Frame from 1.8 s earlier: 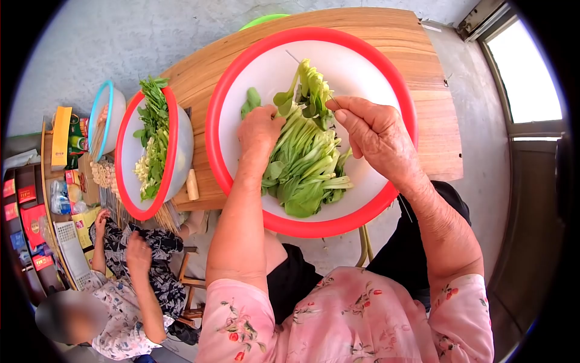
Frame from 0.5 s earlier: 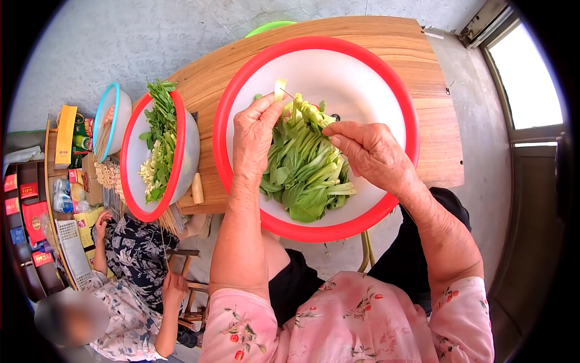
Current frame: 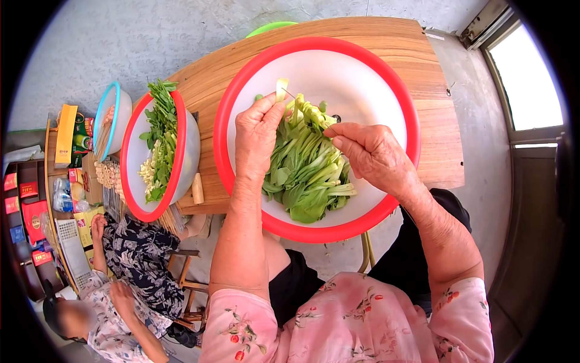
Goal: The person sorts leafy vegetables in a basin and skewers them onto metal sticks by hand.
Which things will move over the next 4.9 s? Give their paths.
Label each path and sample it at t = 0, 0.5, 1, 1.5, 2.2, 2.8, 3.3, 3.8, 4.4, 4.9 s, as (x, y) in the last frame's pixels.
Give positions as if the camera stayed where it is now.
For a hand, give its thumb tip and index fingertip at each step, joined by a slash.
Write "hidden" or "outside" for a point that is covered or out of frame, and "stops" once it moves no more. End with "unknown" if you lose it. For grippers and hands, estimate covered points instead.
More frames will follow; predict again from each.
metal skewer threaded with leafy greens: (311, 113) (313, 112) (314, 109) (304, 119) (306, 118) (308, 118) (317, 95) (323, 95) (312, 105) (306, 114)
bok choy leaf with pale stalk: (282, 92) (284, 91) (295, 105) hidden hidden hidden hidden hidden hidden hidden
left hand: (284, 105)/(286, 94) (283, 106)/(281, 90) (282, 99)/(296, 98) (279, 104)/(280, 98) (273, 103)/(274, 97) (281, 106)/(281, 100) (264, 108)/(264, 99) (291, 128)/(289, 118) (272, 103)/(274, 98) (266, 94)/(275, 91)
right hand: (338, 143)/(334, 138) (339, 142)/(335, 137) (338, 136)/(331, 129) (333, 148)/(325, 136) (335, 143)/(328, 133) (334, 144)/(327, 134) (345, 127)/(340, 119) (351, 123)/(345, 116) (340, 132)/(335, 123) (335, 140)/(327, 132)

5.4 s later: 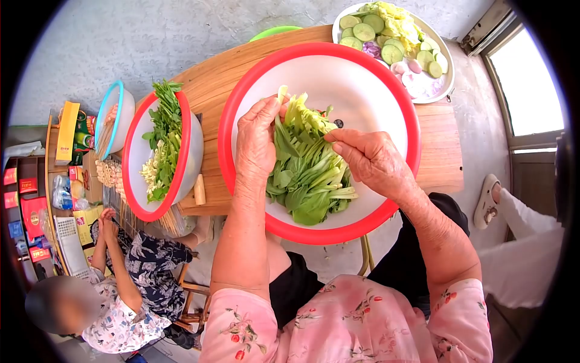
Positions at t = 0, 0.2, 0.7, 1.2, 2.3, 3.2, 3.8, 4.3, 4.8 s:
metal skewer threaded with leafy greens: (310, 118) (310, 117) (308, 118) (305, 118) (308, 116) (306, 123) (340, 245) (332, 339) (329, 338)
left hand: (274, 97)/(286, 96) (276, 99)/(287, 97) (281, 104)/(294, 103) (282, 105)/(289, 102) (282, 106)/(289, 99) (278, 106)/(285, 99) (309, 219)/(315, 208) (304, 332)/(312, 322) (310, 336)/(316, 328)
right hand: (338, 148)/(334, 143) (338, 148)/(334, 143) (338, 149)/(333, 142) (337, 151)/(329, 139) (338, 145)/(331, 136) (350, 137)/(349, 117) (374, 252)/(381, 239) (346, 344)/(357, 338) (339, 337)/(348, 333)

